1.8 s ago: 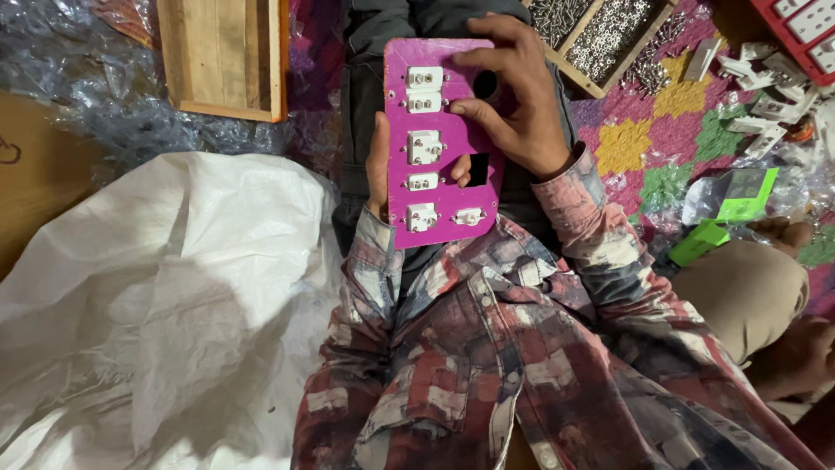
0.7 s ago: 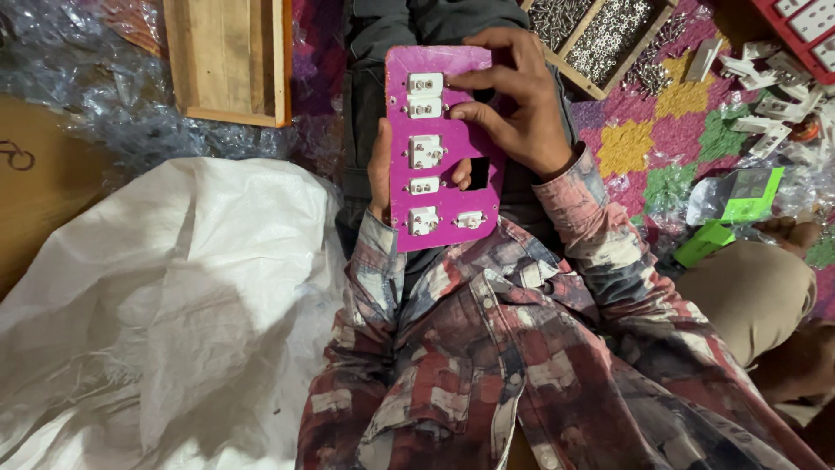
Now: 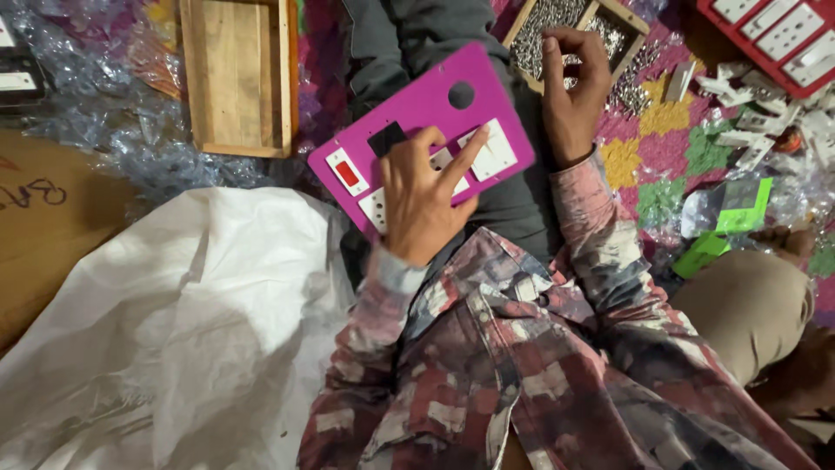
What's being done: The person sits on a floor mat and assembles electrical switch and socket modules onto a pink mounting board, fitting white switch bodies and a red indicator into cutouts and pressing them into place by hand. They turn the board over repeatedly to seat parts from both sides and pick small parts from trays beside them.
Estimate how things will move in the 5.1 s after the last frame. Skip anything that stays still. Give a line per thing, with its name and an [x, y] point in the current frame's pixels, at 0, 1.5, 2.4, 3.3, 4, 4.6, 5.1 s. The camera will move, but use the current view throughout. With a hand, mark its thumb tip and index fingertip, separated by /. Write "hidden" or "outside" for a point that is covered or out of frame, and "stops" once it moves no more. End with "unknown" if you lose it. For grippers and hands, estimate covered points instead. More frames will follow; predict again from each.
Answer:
left hand: [473, 193]/[486, 125] [466, 176]/[453, 126] [462, 173]/[455, 127] [458, 168]/[452, 127] [459, 173]/[450, 131] stops
right hand: [548, 48]/[546, 42] [510, 162]/[514, 149] [496, 159]/[497, 143] [493, 147]/[497, 138] [489, 152]/[491, 118] stops

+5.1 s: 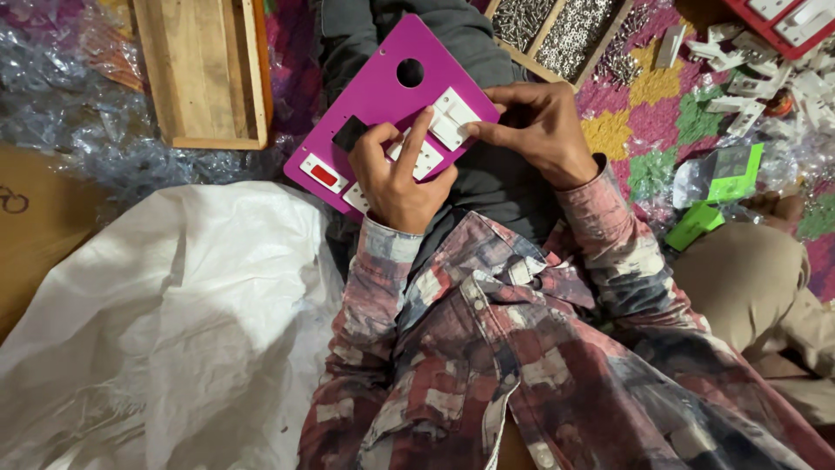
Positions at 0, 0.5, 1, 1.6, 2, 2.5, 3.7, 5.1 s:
pink switch mounting board: [393, 125] [397, 125] [396, 125] [398, 120] [447, 112] [440, 200] [388, 107] [364, 133]
left hand: [442, 158]/[430, 112] [451, 163]/[434, 110] [449, 162]/[435, 111] [453, 151]/[428, 98] [479, 157]/[424, 81] [399, 178]/[452, 100] [430, 250]/[462, 136] [357, 223]/[426, 144]
right hand: [473, 129]/[476, 98] [480, 131]/[478, 102] [480, 131]/[479, 102] [480, 117]/[477, 80] [471, 146]/[479, 69] [463, 163]/[495, 51] [454, 202]/[444, 178] [570, 60]/[573, 45]

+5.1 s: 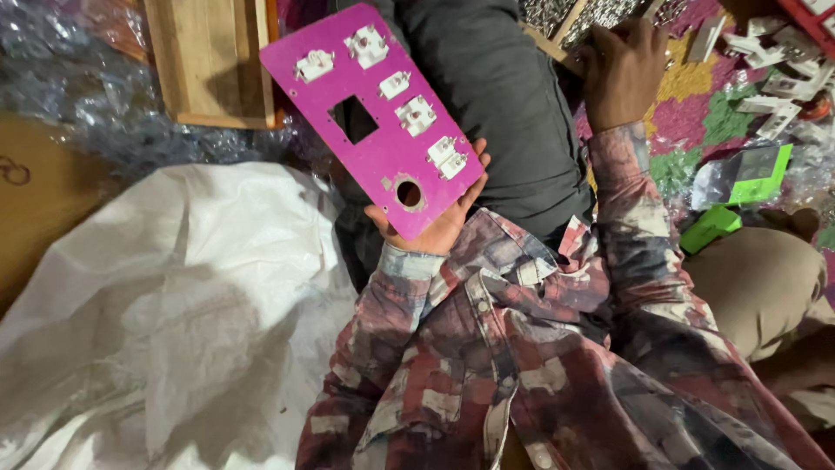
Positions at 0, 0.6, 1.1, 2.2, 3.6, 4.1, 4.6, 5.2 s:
left hand: [363, 211]/[438, 132] [360, 208]/[440, 128] [360, 207]/[440, 127] [346, 205]/[406, 144] [337, 204]/[416, 137] [335, 204]/[420, 136] [336, 206]/[432, 143] [337, 203]/[431, 144]
right hand: [594, 49]/[599, 32] [612, 6]/[622, 11] outside/[637, 3] [473, 162]/[471, 147] [467, 184]/[461, 156] [460, 186]/[470, 172] [471, 187]/[467, 156] [466, 179]/[459, 144]

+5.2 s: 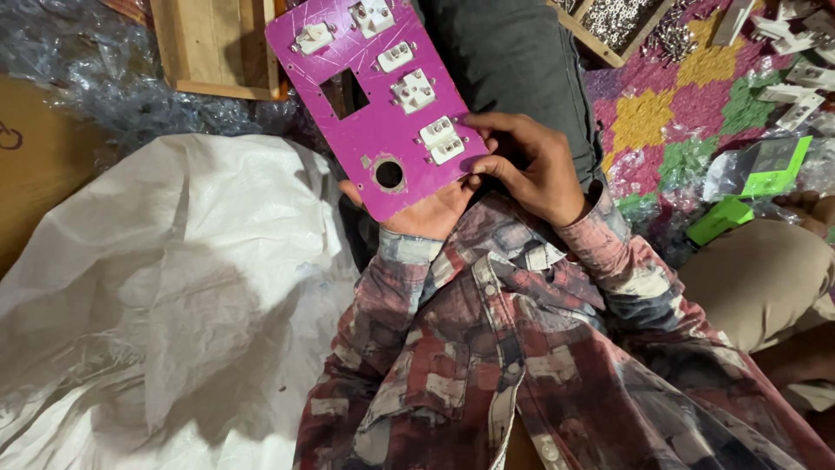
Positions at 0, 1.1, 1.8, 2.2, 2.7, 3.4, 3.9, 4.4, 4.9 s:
pink switch mounting board: [373, 90] [527, 51] [477, 121] [478, 121] [479, 112] [496, 111] [507, 108] [499, 108] [492, 113]
white switch module: hidden hidden hidden hidden [581, 38] [498, 99] [469, 104] [473, 95] [466, 107]
left hand: [341, 182]/[439, 124] [477, 197]/[472, 116] [368, 121]/[428, 89] [378, 100]/[444, 87] [379, 97]/[433, 73] [398, 117]/[440, 77] [423, 118]/[435, 95] [422, 107]/[446, 68] [407, 124]/[443, 72]
right hand: [475, 161]/[469, 125] [665, 70]/[623, 60] [704, 9]/[715, 7] [719, 10]/[737, 2] [563, 74]/[629, 6] [494, 138]/[517, 61] [475, 124]/[480, 82] [469, 113]/[486, 85] [538, 83]/[552, 68]

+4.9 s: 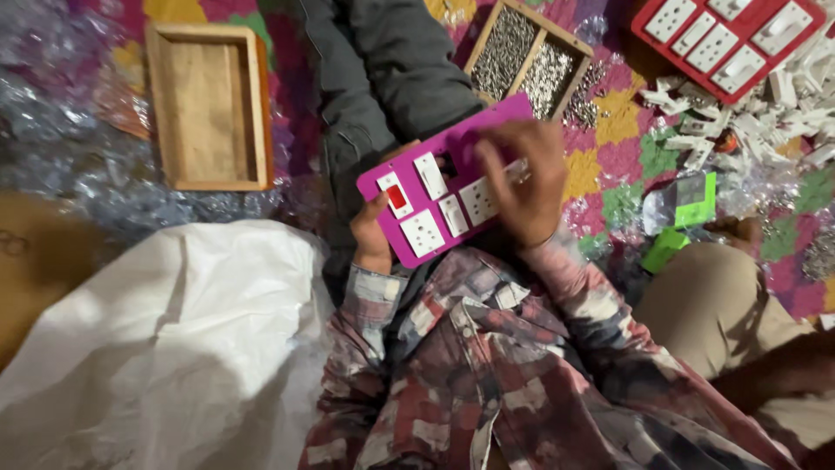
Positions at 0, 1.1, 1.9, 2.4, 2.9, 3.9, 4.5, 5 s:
pink switch mounting board: [454, 179] [462, 177] [467, 175] [467, 176] [465, 177] [436, 191] [450, 180] [450, 181]
white switch module: [431, 176] [438, 175] [442, 173] [441, 172] [439, 172] [411, 177] [425, 178] [419, 181]
left hand: [382, 195]/[408, 151] [390, 193]/[419, 147] [394, 191]/[418, 151] [395, 189]/[417, 149] [389, 189]/[407, 160] [371, 194]/[380, 159] [457, 235]/[415, 156] [459, 249]/[405, 160]
right hand: [487, 150]/[495, 138] [517, 58]/[524, 52] [564, 71]/[565, 62] [457, 161]/[455, 152] [442, 160]/[441, 148] [423, 158]/[444, 83] [508, 143]/[518, 124] [503, 146]/[515, 130]

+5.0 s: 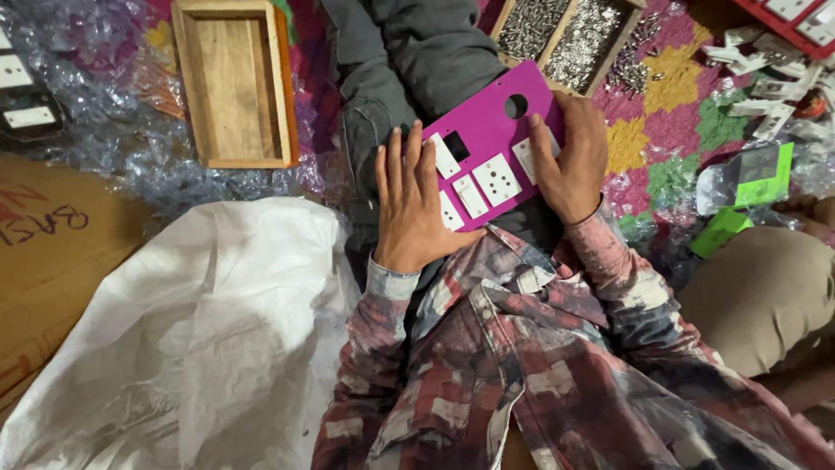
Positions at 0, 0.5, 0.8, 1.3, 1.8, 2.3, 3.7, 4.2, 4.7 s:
pink switch mounting board: [476, 157] [474, 125] [394, 116] [401, 112] [403, 111] [405, 109] [400, 109] stops
white switch module: [444, 157] [422, 143] [443, 136] [442, 129] [445, 128] [447, 126] [442, 123] stops
left hand: [484, 228]/[427, 136] [474, 217]/[410, 123] [382, 196]/[433, 112] [366, 181]/[440, 106] [367, 176]/[445, 105] [370, 175]/[438, 111] [364, 178]/[409, 122] [355, 180]/[405, 117] [357, 181]/[406, 120]
right hand: [535, 118]/[550, 99] [571, 74]/[582, 56] [582, 63]/[584, 62] [589, 56]/[590, 50] [598, 42]/[603, 42] [513, 106]/[519, 96] [459, 143]/[469, 106] [456, 148]/[459, 114] [458, 148]/[465, 114]

